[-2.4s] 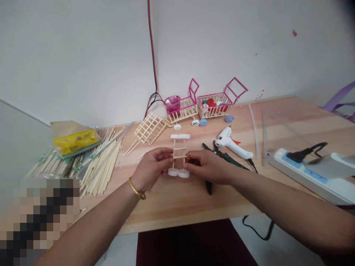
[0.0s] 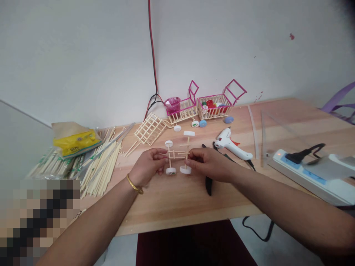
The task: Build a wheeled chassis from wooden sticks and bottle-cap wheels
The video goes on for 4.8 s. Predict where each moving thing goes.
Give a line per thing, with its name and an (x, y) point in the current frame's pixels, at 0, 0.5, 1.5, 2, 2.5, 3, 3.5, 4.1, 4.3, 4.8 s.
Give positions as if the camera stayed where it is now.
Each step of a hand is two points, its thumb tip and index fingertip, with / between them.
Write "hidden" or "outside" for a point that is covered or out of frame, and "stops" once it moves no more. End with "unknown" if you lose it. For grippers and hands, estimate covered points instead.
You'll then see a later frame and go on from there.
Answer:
stick axle with two bottle-cap wheels: (187, 151) (193, 154) (195, 154) (194, 153) (194, 154) (193, 156) (193, 158) stops
left hand: (172, 160)/(168, 153) (171, 160)/(168, 153) (173, 171)/(171, 170) (173, 171)/(171, 170) (172, 170)/(169, 169) (173, 170)/(169, 170) (177, 172)/(165, 174) (178, 160)/(178, 159) (178, 161)/(179, 162) (174, 159)/(176, 162)
right hand: (186, 162)/(191, 167) (197, 161)/(203, 167) (198, 169)/(201, 169) (198, 170)/(200, 169) (200, 169)/(203, 168) (199, 172)/(202, 171) (198, 176)/(202, 174) (189, 161)/(188, 160) (191, 162)/(189, 161) (193, 158)/(192, 161)

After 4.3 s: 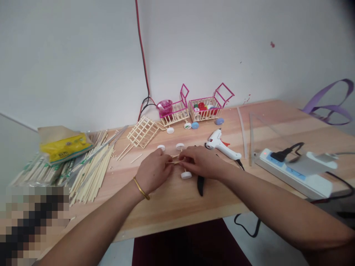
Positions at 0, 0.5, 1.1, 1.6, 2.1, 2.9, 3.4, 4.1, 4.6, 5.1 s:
wooden stick frame with bottle-cap wheels: (172, 160) (169, 155) (170, 156) (170, 155) (166, 153) stops

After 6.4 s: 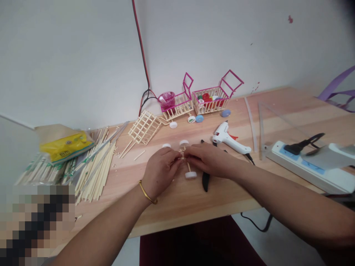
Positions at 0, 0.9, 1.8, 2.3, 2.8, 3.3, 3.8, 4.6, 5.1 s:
stick axle with two bottle-cap wheels: (187, 161) (180, 158) (180, 158) (180, 158) (180, 158) (180, 158) (180, 158) (180, 159) (178, 159)
white hot glue gun: (226, 137) (226, 137) (226, 137) (226, 135) (217, 126) (209, 142) (209, 136) (192, 141) (191, 142)
left hand: (181, 159)/(183, 160) (181, 159)/(182, 161) (174, 157)/(174, 157) stops
right hand: (189, 159)/(186, 161) (194, 148)/(192, 149) (228, 116)/(225, 116) (224, 141)/(233, 135) (221, 140)/(215, 138) (203, 156)/(198, 155) (197, 149)/(192, 144) (183, 156)/(177, 147) (184, 156)/(176, 144)

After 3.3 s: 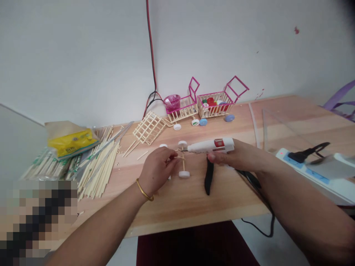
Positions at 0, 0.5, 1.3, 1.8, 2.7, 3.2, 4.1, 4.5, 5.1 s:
white hot glue gun: (214, 146) (213, 139) (196, 143) (195, 144) (212, 140) stops
right hand: (207, 159)/(202, 157) (201, 152)/(196, 146) (187, 157)/(181, 148) (188, 158)/(180, 146) (211, 146)/(215, 134) (183, 161)/(181, 159) (187, 162)/(185, 164) stops

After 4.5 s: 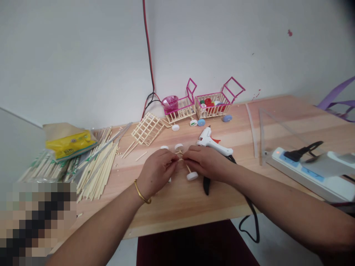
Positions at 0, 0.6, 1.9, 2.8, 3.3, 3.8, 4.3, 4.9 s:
wooden stick frame with bottle-cap wheels: (175, 154) (176, 154) (175, 156) (176, 156) (171, 161) (174, 159) stops
left hand: (176, 162)/(179, 162) (177, 162)/(179, 163) (179, 162)/(180, 163) (180, 164)/(180, 164) (161, 144)/(163, 150) (180, 164)/(179, 156) (179, 164)/(181, 159) (179, 164)/(181, 160)

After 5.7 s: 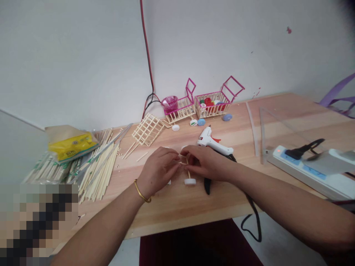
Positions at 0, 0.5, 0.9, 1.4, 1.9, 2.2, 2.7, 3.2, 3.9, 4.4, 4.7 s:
wooden stick frame with bottle-cap wheels: (178, 160) (179, 159) (177, 159) (177, 159) (178, 159) (178, 159) (177, 160) (173, 159) (170, 160) stops
white hot glue gun: (210, 142) (210, 142) (210, 142) (210, 142) (210, 141) (212, 139) (215, 133) (208, 149) (215, 146) stops
left hand: (179, 164)/(181, 160) (179, 164)/(181, 159) (178, 164)/(178, 145) (178, 164)/(180, 147) (179, 165)/(179, 147) (179, 165)/(179, 149) (178, 165)/(180, 150) (177, 163)/(177, 148) (169, 151)/(166, 140) stops
right hand: (186, 167)/(182, 158) (192, 156)/(190, 146) (198, 149)/(196, 141) (212, 137)/(213, 133) (213, 150)/(218, 145) (215, 147)/(216, 140) (209, 147)/(205, 148) (203, 163)/(208, 160) (201, 161)/(211, 157) stops

